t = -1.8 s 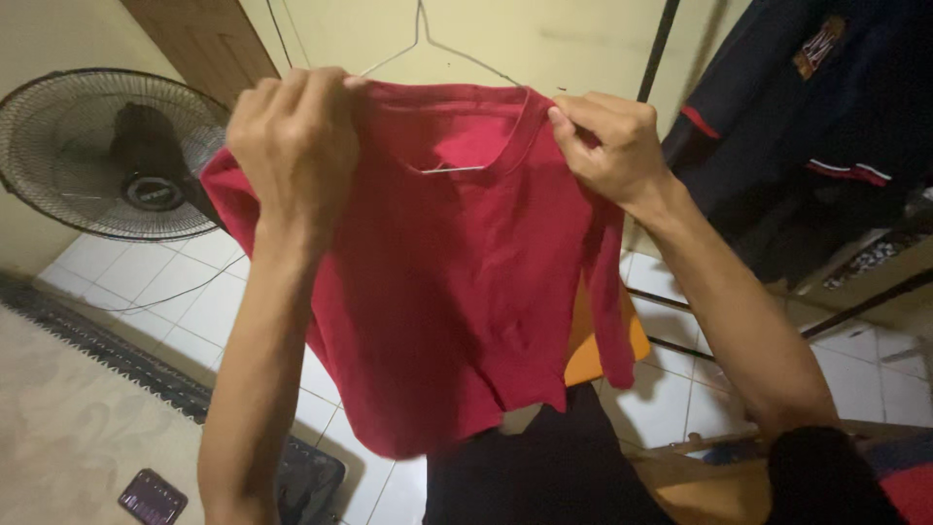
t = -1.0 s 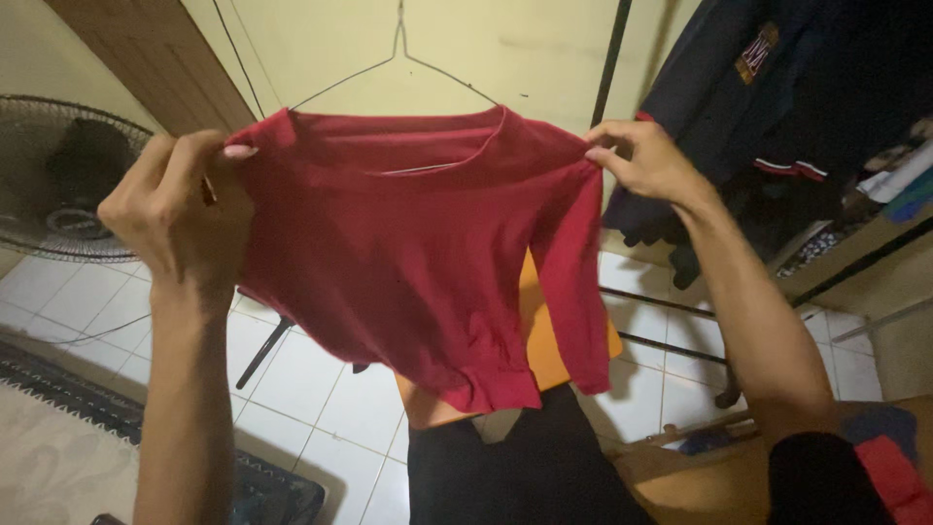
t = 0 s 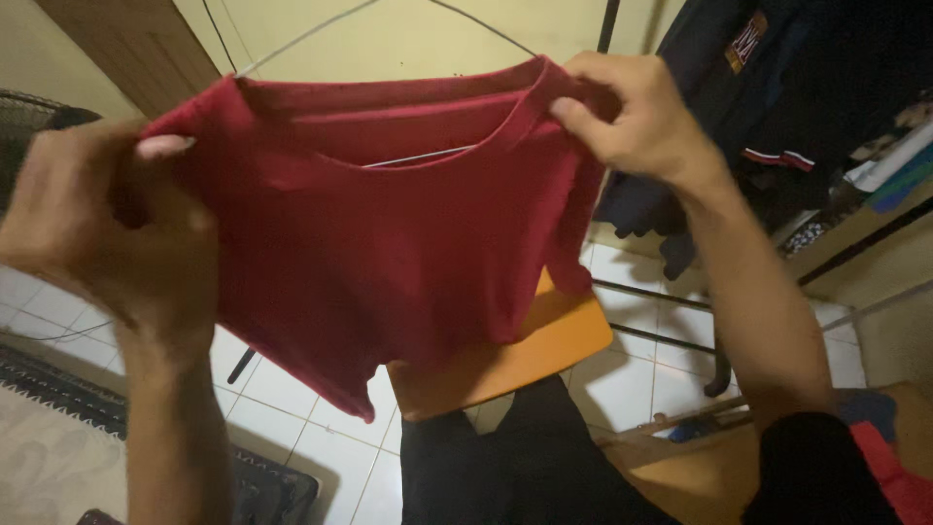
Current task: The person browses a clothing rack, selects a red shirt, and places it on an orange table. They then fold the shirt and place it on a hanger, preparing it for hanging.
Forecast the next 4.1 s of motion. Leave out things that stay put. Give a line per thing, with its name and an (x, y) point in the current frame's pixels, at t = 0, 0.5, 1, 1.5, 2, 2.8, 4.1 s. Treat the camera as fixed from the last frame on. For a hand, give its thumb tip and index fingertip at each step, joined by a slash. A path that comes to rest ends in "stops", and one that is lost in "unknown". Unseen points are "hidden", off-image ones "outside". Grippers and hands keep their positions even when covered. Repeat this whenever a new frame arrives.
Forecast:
red long-sleeved shirt on a wire hanger: (394, 233) (422, 238) (361, 258) (464, 323) (466, 311) (460, 274) (459, 297)
left hand: (127, 142)/(150, 144) (203, 241)/(138, 192) (55, 212)/(25, 208) (336, 245)/(331, 252) (336, 233)/(328, 229) (395, 399)/(389, 400) (380, 442)/(378, 438)
right hand: (564, 104)/(557, 89) outside outside (532, 187)/(529, 185) (493, 180)/(496, 182) (577, 342)/(588, 330) (599, 344)/(598, 337)

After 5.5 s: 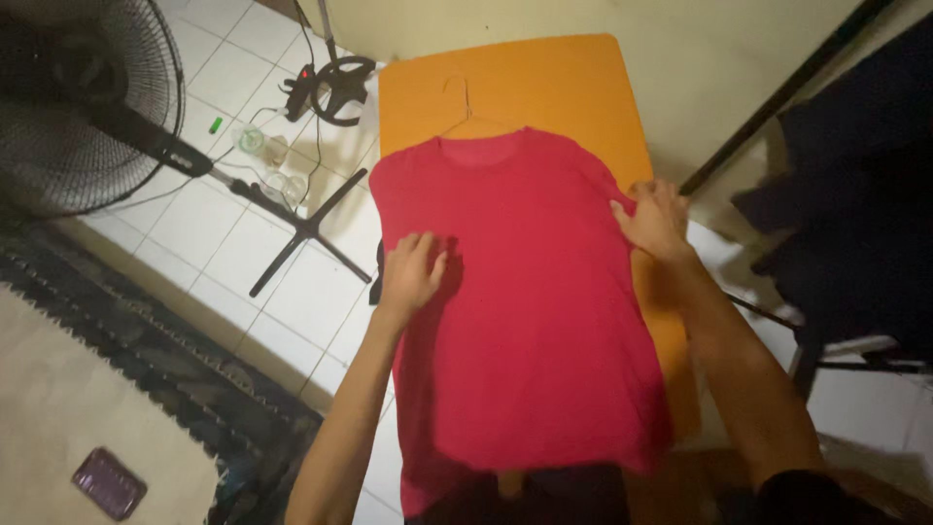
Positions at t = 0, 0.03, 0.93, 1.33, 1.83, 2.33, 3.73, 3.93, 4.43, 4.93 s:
red long-sleeved shirt on a wire hanger: (518, 306) (520, 307) (533, 291) (546, 292) (543, 283) (536, 273) (527, 264) (528, 264) (533, 263) (524, 265)
left hand: (442, 257)/(433, 242) (446, 245)/(437, 227) (480, 192)/(452, 157) (488, 183)/(460, 149) (491, 180)/(460, 143) (489, 163)/(460, 121) (417, 416)/(410, 434) (440, 442)/(417, 436) (425, 443)/(425, 433) (429, 453)/(425, 446)
right hand: (622, 207)/(639, 196) (617, 203)/(631, 194) (587, 130)/(590, 130) (630, 150)/(644, 135) (612, 121)/(614, 110) (548, 162)/(556, 118) (707, 384)/(708, 379) (680, 397)/(708, 380) (716, 407)/(728, 399) (690, 393)/(703, 388)

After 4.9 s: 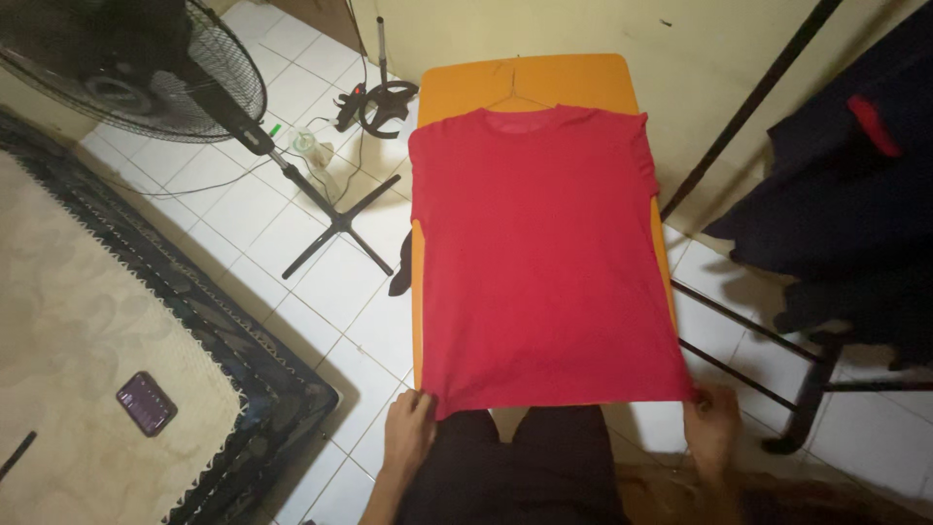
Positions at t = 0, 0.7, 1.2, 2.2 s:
left hand: (432, 409)/(429, 400) (418, 410)/(407, 401) (485, 190)/(481, 184) (487, 177)/(460, 149)
right hand: (687, 389)/(699, 385) (716, 381)/(725, 372) (571, 185)/(573, 178) (571, 172)/(594, 139)

